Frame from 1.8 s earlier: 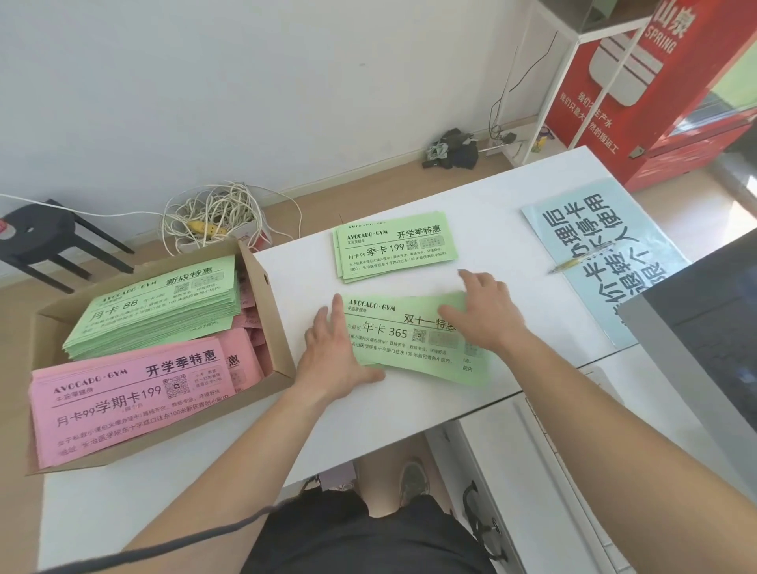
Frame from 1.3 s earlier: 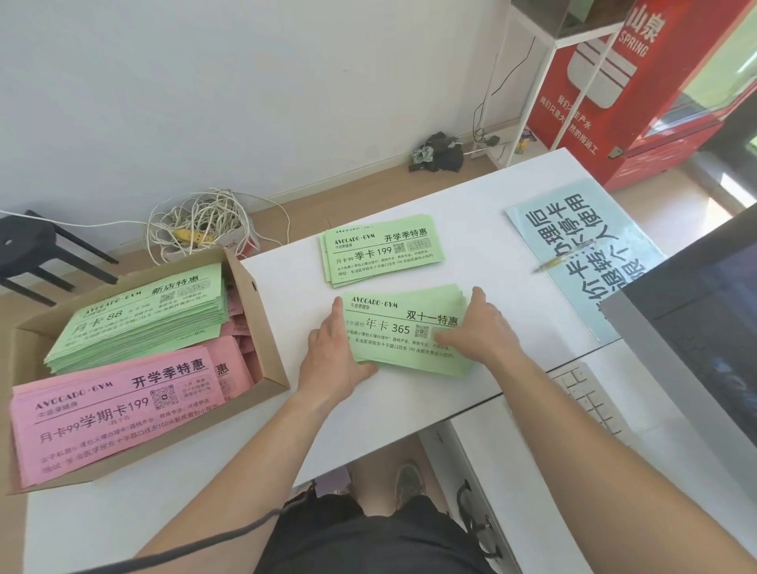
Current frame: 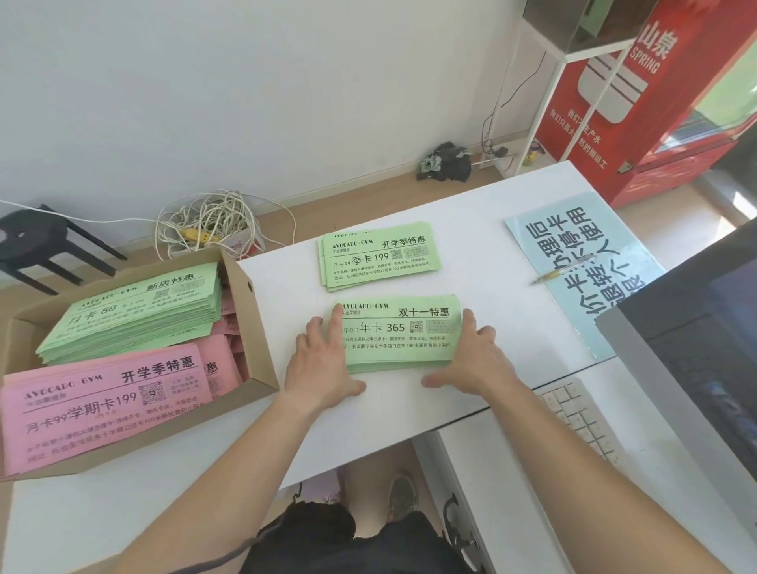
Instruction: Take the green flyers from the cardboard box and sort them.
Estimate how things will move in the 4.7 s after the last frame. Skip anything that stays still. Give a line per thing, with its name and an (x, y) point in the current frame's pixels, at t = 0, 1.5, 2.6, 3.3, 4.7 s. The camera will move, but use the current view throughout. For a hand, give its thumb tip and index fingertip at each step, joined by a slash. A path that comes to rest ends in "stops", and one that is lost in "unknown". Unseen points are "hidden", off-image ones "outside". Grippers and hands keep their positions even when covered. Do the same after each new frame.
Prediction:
stack of green 365 flyers: (400, 331) (389, 305) stops
thick stack of green 88 flyers: (134, 311) (111, 325) (118, 321) (112, 317) (112, 304)
left hand: (366, 384)/(335, 304) (83, 369)/(55, 324) (109, 381)/(49, 321) (104, 367)/(47, 314) (94, 341)/(75, 304)
right hand: (424, 382)/(467, 314) (170, 353)/(157, 285) (197, 338)/(149, 287) (168, 331)/(145, 291) (150, 305)/(135, 284)

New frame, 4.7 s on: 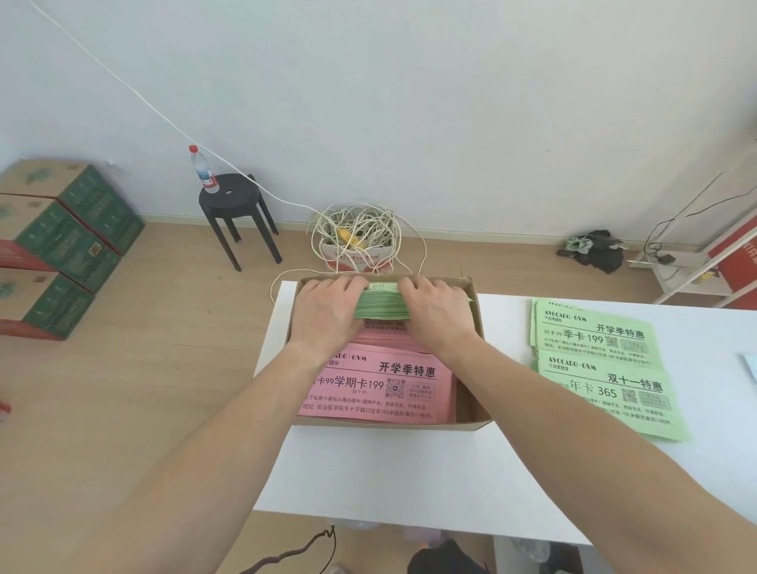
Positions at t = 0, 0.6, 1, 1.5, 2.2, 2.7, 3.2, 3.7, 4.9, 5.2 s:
thick stack of green 88 flyers: (382, 299) (452, 297) (579, 423) (642, 466) (638, 501) (630, 496) (647, 503) (634, 460) (614, 472) (612, 478)
left hand: (358, 323)/(360, 289) (418, 324)/(382, 264) (517, 432)/(551, 384) (624, 426)/(622, 445) (591, 474)/(533, 413) (607, 480)/(586, 460) (611, 497)/(607, 445) (583, 471)/(579, 429) (550, 479)/(547, 432) (541, 481)/(553, 440)
right hand: (413, 312)/(408, 291) (506, 330)/(512, 291) (635, 489)/(652, 442) (705, 505)/(691, 475) (628, 549)/(645, 507) (655, 507)/(660, 458) (682, 539)/(662, 464) (664, 487)/(675, 440) (656, 523)/(689, 478) (650, 525)/(671, 490)

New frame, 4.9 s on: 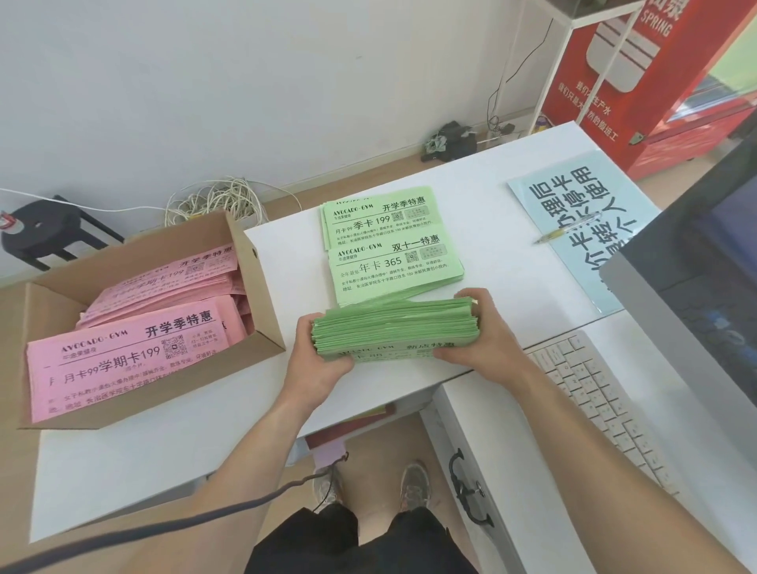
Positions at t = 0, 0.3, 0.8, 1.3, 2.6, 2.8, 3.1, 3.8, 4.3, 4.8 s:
thick stack of green 88 flyers: (396, 329) (395, 334) (394, 352) (393, 336) (389, 351) (386, 349) (367, 352) (359, 354) (362, 351) (366, 345)
left hand: (348, 361)/(332, 321) (341, 366)/(336, 325) (344, 385)/(339, 342) (347, 366)/(337, 327) (406, 357)/(413, 339) (419, 342)/(401, 329) (401, 323)/(380, 332) (394, 332)/(379, 329) (394, 331)/(375, 322) (382, 332)/(373, 324)
right hand: (439, 354)/(454, 304) (434, 358)/(442, 321) (435, 375)/(443, 323) (429, 357)/(441, 321) (421, 347)/(434, 341) (419, 319)/(425, 337) (419, 337)/(401, 330) (406, 344)/(390, 322) (414, 344)/(397, 326) (419, 339)/(412, 331)

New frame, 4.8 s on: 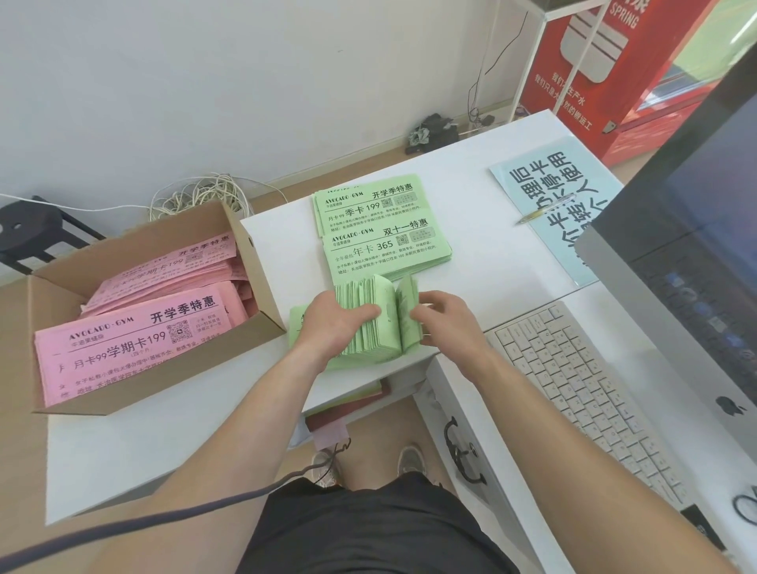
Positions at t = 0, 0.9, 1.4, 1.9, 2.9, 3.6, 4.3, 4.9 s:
left hand: (378, 307)/(370, 302) (373, 305)/(363, 300) (372, 302)/(348, 291) stops
right hand: (413, 313)/(407, 307) (418, 307)/(408, 314) (432, 307)/(426, 297) (411, 312)/(413, 308) (455, 305)/(445, 321) (380, 312)/(390, 296) (450, 317)/(440, 312) (445, 296)/(435, 302)

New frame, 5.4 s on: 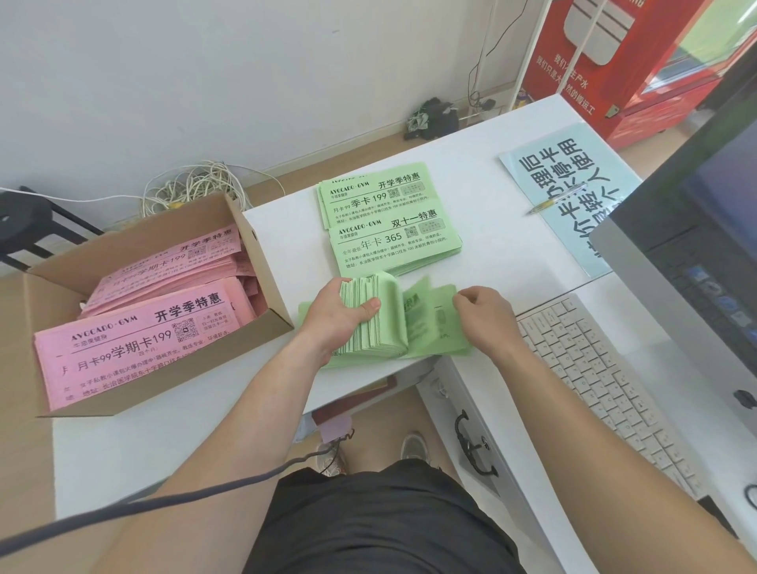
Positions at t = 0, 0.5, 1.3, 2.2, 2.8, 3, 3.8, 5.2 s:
left hand: (378, 295)/(358, 278) (374, 301)/(363, 284) (373, 298)/(360, 285) (385, 304)/(352, 278) (385, 303)/(352, 280) (386, 295)/(354, 277) (365, 304)/(337, 280) (369, 304)/(342, 280)
right hand: (461, 300)/(452, 306) (461, 302)/(451, 302) (443, 309)/(452, 299) (420, 326)/(429, 274) (419, 299)/(435, 281) (400, 322)/(389, 302) (427, 320)/(450, 296) (425, 310)/(431, 307)

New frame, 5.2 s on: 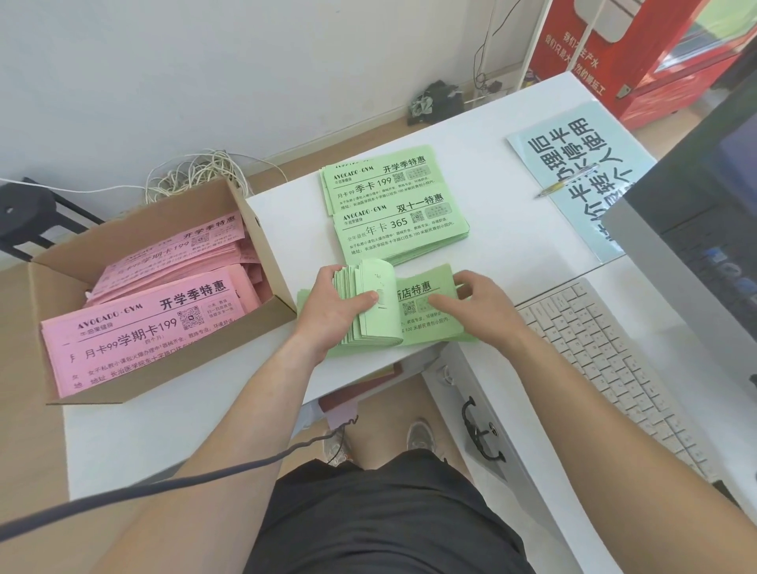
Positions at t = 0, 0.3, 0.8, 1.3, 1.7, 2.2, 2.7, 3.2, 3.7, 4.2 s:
left hand: (375, 290)/(347, 266) (377, 290)/(349, 259) (372, 282)/(379, 283) (371, 282)/(373, 282) (367, 283)/(369, 281) (367, 283)/(371, 282) (368, 284)/(372, 282) (369, 283)/(372, 282) (365, 278)/(369, 279) (371, 267)/(371, 266)
right hand: (432, 296)/(439, 292) (423, 312)/(438, 280) (383, 336)/(386, 299) (394, 339)/(394, 298) (456, 327)/(449, 306) (463, 330)/(466, 300) (465, 327)/(459, 301) (472, 330)/(470, 300) (453, 324)/(461, 309) (384, 293)/(381, 282)

